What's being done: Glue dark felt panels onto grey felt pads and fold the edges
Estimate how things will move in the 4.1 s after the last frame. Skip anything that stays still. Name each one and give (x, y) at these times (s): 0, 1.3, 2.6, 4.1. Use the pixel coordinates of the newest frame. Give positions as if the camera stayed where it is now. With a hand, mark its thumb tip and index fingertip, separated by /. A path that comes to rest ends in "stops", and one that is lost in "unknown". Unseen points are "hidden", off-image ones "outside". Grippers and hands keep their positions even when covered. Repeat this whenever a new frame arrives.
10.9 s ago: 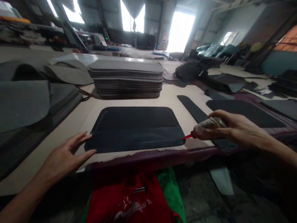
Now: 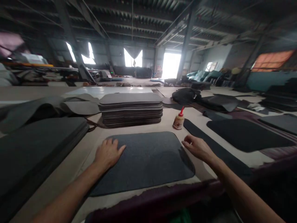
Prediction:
left hand: (124, 145)/(117, 145) (124, 145)/(116, 142) (124, 145)/(116, 141) (105, 165)/(105, 153)
right hand: (184, 142)/(185, 144) (179, 137)/(179, 135) (168, 152)/(171, 140) (183, 162)/(179, 148)

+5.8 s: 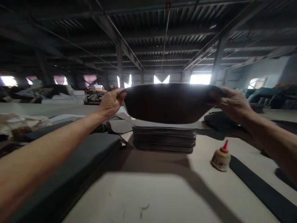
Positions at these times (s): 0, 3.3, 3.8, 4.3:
grey felt pad: (169, 99) (164, 124) stops
black felt panel: (288, 178) outside outside outside
right hand: (209, 95)/(208, 93) outside outside outside

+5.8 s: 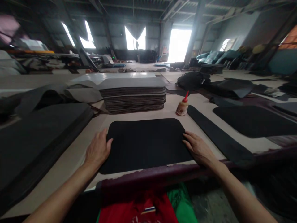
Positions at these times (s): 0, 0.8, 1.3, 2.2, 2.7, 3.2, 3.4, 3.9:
glue bottle with red nozzle: (182, 107) hidden hidden (117, 152) (113, 144) (120, 121) (119, 121) (110, 146)
left hand: (110, 138)/(106, 129) (154, 163)/(154, 147) (158, 164)/(155, 147) stops

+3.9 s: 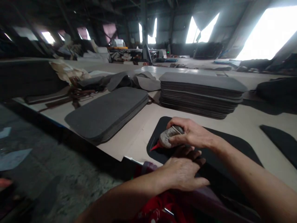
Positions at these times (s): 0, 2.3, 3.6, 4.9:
glue bottle with red nozzle: (169, 137) outside (249, 187) (290, 136)
left hand: (212, 184)/(206, 162) (204, 178)/(204, 159) (163, 135)/(165, 130) (148, 134)/(149, 130)
right hand: (172, 139)/(169, 132) outside (246, 186)/(242, 171) outside/(284, 136)

